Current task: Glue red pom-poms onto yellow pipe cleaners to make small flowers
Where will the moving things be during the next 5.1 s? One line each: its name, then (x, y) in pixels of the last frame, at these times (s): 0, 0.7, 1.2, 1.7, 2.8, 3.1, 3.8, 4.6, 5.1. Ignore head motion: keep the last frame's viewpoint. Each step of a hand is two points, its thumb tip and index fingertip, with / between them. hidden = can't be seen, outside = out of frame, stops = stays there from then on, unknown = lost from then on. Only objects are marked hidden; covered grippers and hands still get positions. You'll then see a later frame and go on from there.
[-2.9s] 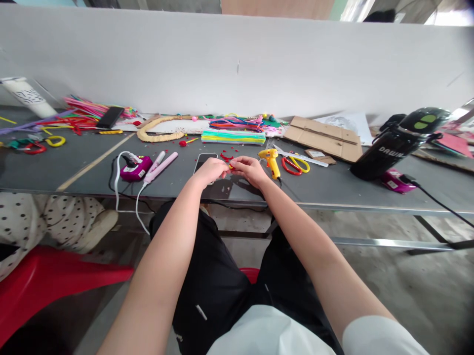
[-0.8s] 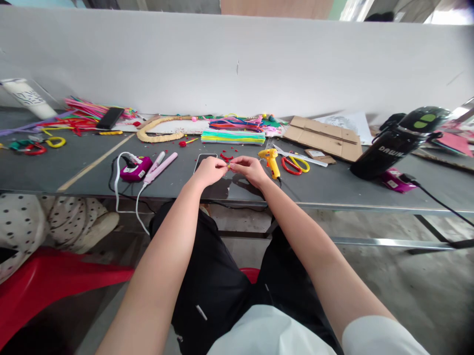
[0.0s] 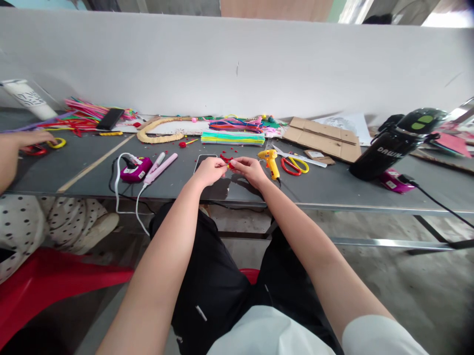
red flower on yellow pipe cleaner stem: (230, 165) (229, 163) (230, 161) (230, 161) (231, 160) (229, 160) (222, 153) (219, 153) (217, 155)
yellow hot glue gun: (270, 161) (270, 161) (258, 156) (256, 164) (255, 164) (255, 165) (267, 158) stops
left hand: (228, 169)/(226, 175) (226, 164)/(227, 170) (226, 161)/(226, 169) (226, 160)/(224, 168) (227, 159)/(225, 168) (227, 158)/(226, 167) (218, 155)/(221, 161) (214, 155)/(216, 161) (213, 157)/(215, 163)
right hand: (232, 162)/(231, 163) (269, 165)/(279, 165) (253, 163)/(253, 162) (247, 170)/(251, 176) (247, 171)/(253, 176) (247, 171)/(253, 176) (258, 163)/(268, 165) (230, 163)/(230, 162) (228, 160)/(227, 162)

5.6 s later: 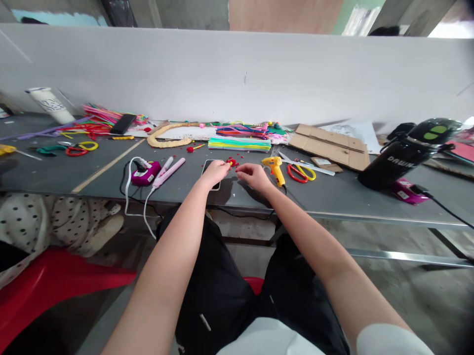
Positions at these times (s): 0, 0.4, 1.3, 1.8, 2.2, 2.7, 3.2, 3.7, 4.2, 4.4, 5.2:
red flower on yellow pipe cleaner stem: (232, 163) (236, 166) (236, 166) (236, 169) (236, 169) (237, 170) (236, 172) stops
left hand: (233, 166)/(231, 172) (238, 171)/(234, 177) (238, 169)/(237, 176) (233, 171)/(231, 178) (234, 171)/(233, 178) (234, 173)/(234, 179) stops

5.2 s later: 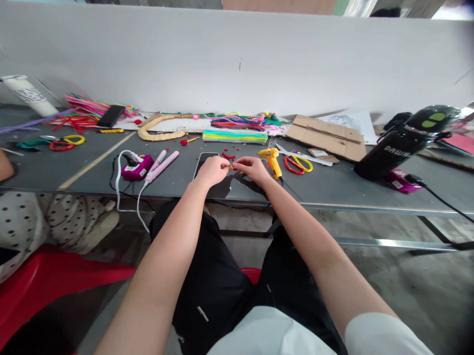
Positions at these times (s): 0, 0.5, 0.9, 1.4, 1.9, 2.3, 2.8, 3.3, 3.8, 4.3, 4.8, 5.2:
red flower on yellow pipe cleaner stem: (231, 167) (224, 162) (219, 160) (221, 158) (230, 156) (229, 157) (231, 157) (231, 156) (232, 154) (232, 154) (230, 158) (231, 160)
left hand: (231, 168)/(230, 173) (222, 166)/(222, 170) (217, 163)/(217, 169) (219, 160)/(218, 168) (230, 159)/(229, 165) (234, 164)/(233, 164) (235, 163)/(234, 166) (234, 161)/(233, 167) (232, 160)/(232, 166) (232, 161)/(232, 167) (229, 159)/(228, 167) (230, 162)/(228, 169)
right hand: (232, 165)/(233, 165) (235, 160)/(234, 161) (232, 157)/(229, 157) (233, 154)/(233, 156) (232, 163)/(233, 159) (232, 164)/(234, 161) (232, 161)/(235, 162) stops

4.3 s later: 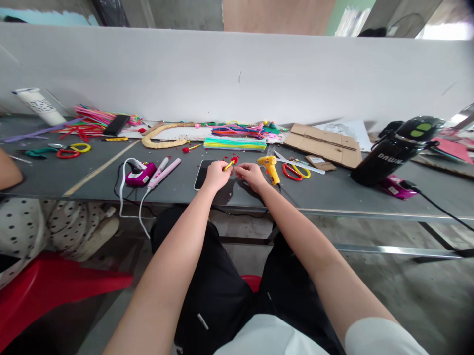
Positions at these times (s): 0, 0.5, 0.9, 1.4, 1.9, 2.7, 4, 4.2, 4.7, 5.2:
right hand: (233, 167)/(235, 171) (234, 167)/(235, 168) (232, 167)/(235, 169) (234, 168)/(236, 170) (234, 169)/(236, 170) (235, 166)/(237, 166) (237, 161)/(237, 168) (242, 158)/(246, 169) (233, 166)/(231, 166) (238, 159)/(236, 167)

